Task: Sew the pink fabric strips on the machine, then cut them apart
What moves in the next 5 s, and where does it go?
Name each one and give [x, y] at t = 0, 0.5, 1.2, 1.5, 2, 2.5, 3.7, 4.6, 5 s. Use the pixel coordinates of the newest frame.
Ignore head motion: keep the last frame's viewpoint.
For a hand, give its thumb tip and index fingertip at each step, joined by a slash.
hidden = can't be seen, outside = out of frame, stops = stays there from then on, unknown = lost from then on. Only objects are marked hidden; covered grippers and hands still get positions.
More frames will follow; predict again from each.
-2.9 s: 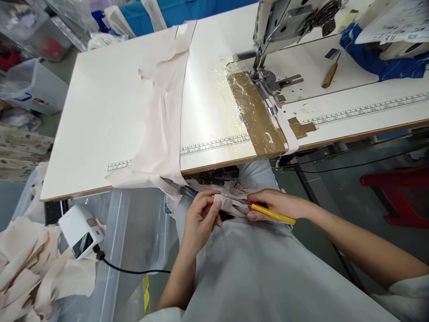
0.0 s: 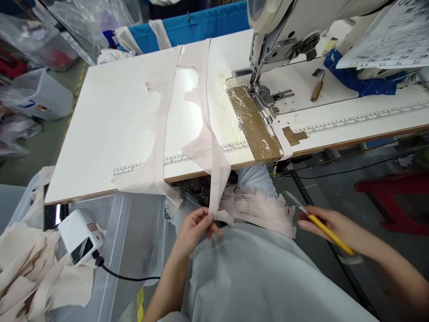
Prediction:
red and yellow scissors: [314, 219] [252, 220] [248, 216] [245, 216] [266, 216] [263, 217] [253, 214] [250, 211] [353, 194]
pink scalloped fabric piece: [251, 207] [233, 205] [231, 205] [230, 205] [237, 203] hidden hidden hidden hidden
pink scalloped fabric piece: [205, 116] [205, 120] [205, 117] [206, 116] [206, 117] [183, 134] [185, 129] [183, 132] [235, 197]
left hand: [216, 214]/[216, 219] [216, 215]/[219, 221] [219, 212]/[221, 218] [220, 213]/[222, 221] [206, 188]/[209, 193] [225, 219]/[229, 211] [225, 207]/[226, 217] [240, 202]/[236, 208] [176, 139]/[178, 135]
right hand: [296, 224]/[304, 226] [243, 231]/[261, 221] [239, 224]/[257, 219] [238, 219]/[254, 217] [250, 220]/[273, 215] [247, 222]/[267, 218] [246, 222]/[263, 213] [240, 211]/[252, 212] [323, 196]/[325, 206]

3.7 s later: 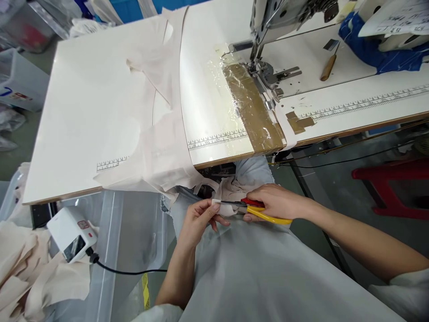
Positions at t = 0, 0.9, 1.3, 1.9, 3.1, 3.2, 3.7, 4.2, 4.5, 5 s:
red and yellow scissors: [251, 207] [248, 206] [365, 188] [329, 212] [244, 207] [244, 207] [250, 208] [276, 201] [266, 205] [255, 208]
pink scalloped fabric piece: [173, 116] [172, 120] [233, 190] [251, 204] [227, 195] [227, 195] [228, 195] hidden hidden hidden
pink scalloped fabric piece: hidden hidden hidden [181, 114] [186, 112] [187, 112] [189, 110] [182, 93] [180, 114] [182, 111]
left hand: [222, 203]/[223, 212] [237, 198]/[233, 203] [165, 129]/[167, 123] [209, 208]/[210, 211] [211, 207]/[215, 214] [212, 206]/[215, 213] [201, 195]/[194, 186] [190, 196]/[189, 200] [221, 216]/[226, 205] [221, 204]/[221, 209]
right hand: [244, 217]/[262, 207] [237, 207]/[250, 206] [331, 191]/[329, 200] [313, 213]/[319, 217] [236, 217]/[254, 210] [236, 215]/[253, 209] [240, 214]/[258, 208] [258, 202]/[282, 199] [252, 212]/[272, 207] [244, 218]/[260, 212]

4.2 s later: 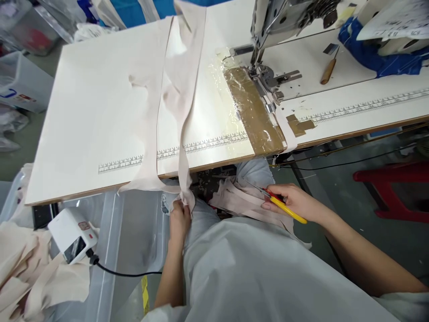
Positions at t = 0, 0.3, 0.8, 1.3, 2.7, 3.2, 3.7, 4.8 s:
red and yellow scissors: [276, 202] [266, 207] [255, 209] [249, 210] [286, 198] [294, 210] [301, 221] [251, 213]
pink scalloped fabric piece: [182, 94] [180, 115] [182, 112] [181, 113] [185, 104] [219, 171] [250, 208] [231, 201]
pink scalloped fabric piece: hidden hidden hidden hidden hidden [188, 50] [186, 101] [187, 100]
left hand: [190, 197]/[189, 200] [221, 217]/[226, 206] [220, 205]/[221, 210] [217, 204]/[218, 212] [193, 128]/[188, 124] [176, 101]/[181, 116] [212, 211]/[213, 211] [217, 210]/[217, 216]
right hand: [258, 204]/[281, 200] [251, 213]/[272, 208] [244, 220]/[260, 213] [239, 222]/[259, 211] [263, 202]/[268, 205] unknown

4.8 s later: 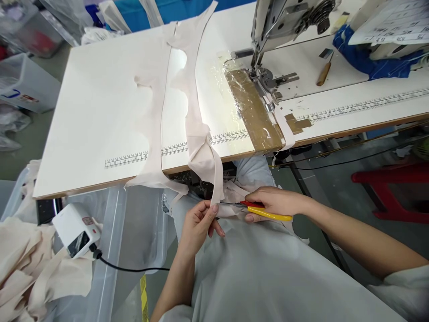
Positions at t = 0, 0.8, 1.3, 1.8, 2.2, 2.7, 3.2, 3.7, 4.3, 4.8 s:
red and yellow scissors: [252, 208] [246, 209] [262, 211] [271, 206] [272, 206] [265, 204] [258, 203] [254, 204] [252, 200] [295, 211]
pink scalloped fabric piece: [192, 100] [194, 101] [195, 102] [201, 242] [205, 210] [232, 195] [229, 198] [227, 198] [230, 197] [268, 180]
left hand: [219, 204]/[219, 212] [220, 206]/[218, 215] [207, 186]/[204, 183] [221, 219]/[220, 224] [229, 192]/[227, 195] [230, 196]/[227, 203] [225, 195]/[223, 202] [224, 195]/[224, 202] [228, 197]/[227, 203] [205, 186]/[206, 188]
right hand: [243, 220]/[261, 208] [237, 216]/[254, 210] [249, 219]/[270, 212] [257, 212]/[277, 208] [258, 211]/[276, 211] [253, 209]/[268, 207] [247, 213]/[264, 207] [244, 212]/[264, 205] [240, 208]/[256, 203] unknown

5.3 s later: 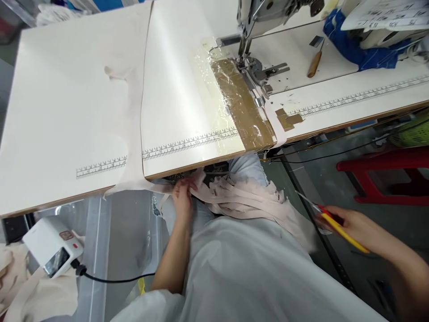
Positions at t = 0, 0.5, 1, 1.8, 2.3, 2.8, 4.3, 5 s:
red and yellow scissors: [327, 217] [249, 205] [233, 201] [239, 201] [237, 202] [236, 204] [219, 207] [213, 156]
pink scalloped fabric piece: [251, 197] [230, 220] [217, 216] [206, 216] [207, 215] [207, 211] [257, 197] hidden
pink scalloped fabric piece with long binding strip: [134, 106] [134, 106] [134, 106] [134, 106] [134, 106] [134, 106] [132, 111] [140, 145]
left hand: [187, 182]/[197, 183] [234, 258]/[229, 270] [221, 214]/[221, 209] [201, 199]/[202, 205] [202, 198]/[202, 205] [201, 199]/[203, 206] [200, 209]/[206, 213] [181, 249]/[188, 240]
right hand: [315, 218]/[319, 220] [236, 217]/[227, 211] [229, 205]/[234, 201] [229, 212]/[245, 205] [227, 215]/[245, 206] [226, 213]/[246, 206] [205, 222]/[200, 211] unknown

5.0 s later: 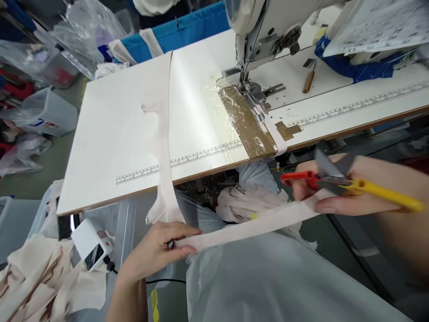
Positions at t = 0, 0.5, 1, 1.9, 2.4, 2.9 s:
red and yellow scissors: [220, 162] [210, 104] [264, 211] [255, 204] [252, 207] [250, 208]
pink scalloped fabric piece with long binding strip: [164, 157] [162, 154] [173, 149] [174, 141] stops
left hand: [196, 243]/[202, 237] [200, 209]/[204, 215] [229, 203]/[226, 208] [223, 200]/[225, 210] [219, 202]/[222, 213] [222, 203]/[224, 215]

